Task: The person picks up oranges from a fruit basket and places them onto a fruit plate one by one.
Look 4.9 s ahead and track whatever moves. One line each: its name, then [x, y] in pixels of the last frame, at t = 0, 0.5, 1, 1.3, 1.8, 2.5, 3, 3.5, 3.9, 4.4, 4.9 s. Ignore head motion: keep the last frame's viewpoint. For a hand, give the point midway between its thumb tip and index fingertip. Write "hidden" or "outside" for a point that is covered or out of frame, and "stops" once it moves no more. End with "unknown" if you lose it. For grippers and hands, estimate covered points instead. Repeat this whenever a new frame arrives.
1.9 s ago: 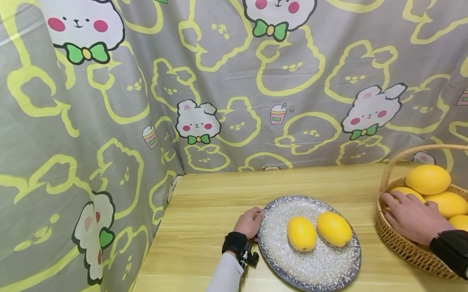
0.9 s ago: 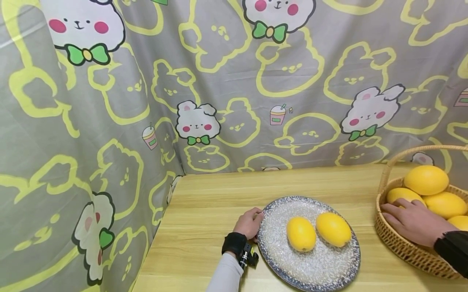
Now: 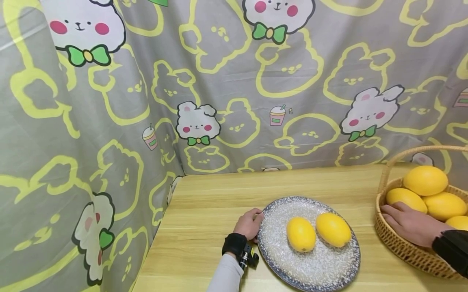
yellow oval citrus fruit: hidden hidden hidden hidden hidden [398, 223] [396, 215] [391, 213] [376, 218] [371, 221] [365, 228]
right hand: [389, 212] [388, 212] [388, 212] [389, 212] [388, 212] [390, 208] [390, 202] [384, 198] [367, 206] [363, 210] [356, 218]

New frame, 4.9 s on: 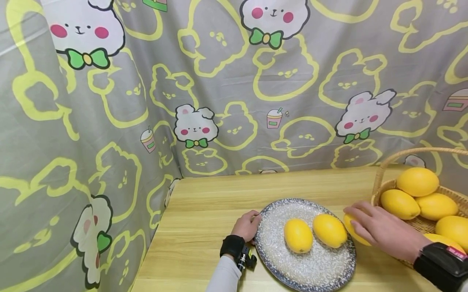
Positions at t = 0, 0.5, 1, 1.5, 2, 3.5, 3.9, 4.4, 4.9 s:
yellow oval citrus fruit: [361, 228] [358, 232] [357, 236] [355, 240] [350, 245] [338, 251] stops
right hand: [352, 218] [350, 222] [349, 225] [346, 230] [340, 235] [328, 247] [328, 247] [333, 244] [342, 240]

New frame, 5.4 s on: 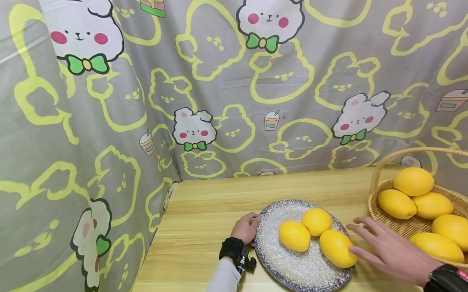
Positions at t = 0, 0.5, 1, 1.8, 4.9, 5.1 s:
right hand: [353, 240] [359, 238] [365, 237] [377, 234] unknown

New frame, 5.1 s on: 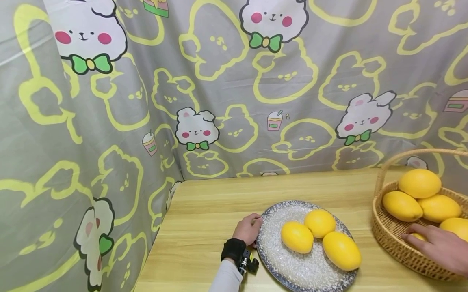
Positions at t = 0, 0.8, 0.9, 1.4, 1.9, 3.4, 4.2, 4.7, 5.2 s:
yellow oval citrus fruit: hidden [430, 244] [430, 244] [431, 244] [432, 245] [431, 245] [430, 244] [426, 238] [413, 231]

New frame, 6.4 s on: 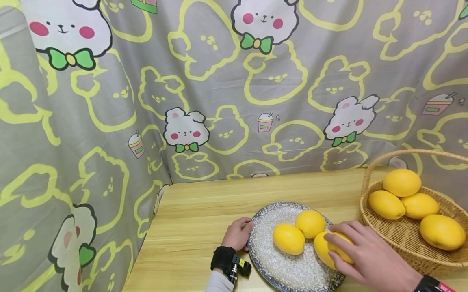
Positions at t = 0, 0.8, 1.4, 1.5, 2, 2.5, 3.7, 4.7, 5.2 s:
yellow oval citrus fruit: [347, 250] [320, 269] [311, 275] [311, 275] [312, 276] [310, 276] stops
right hand: [330, 249] [304, 271] [295, 279] stops

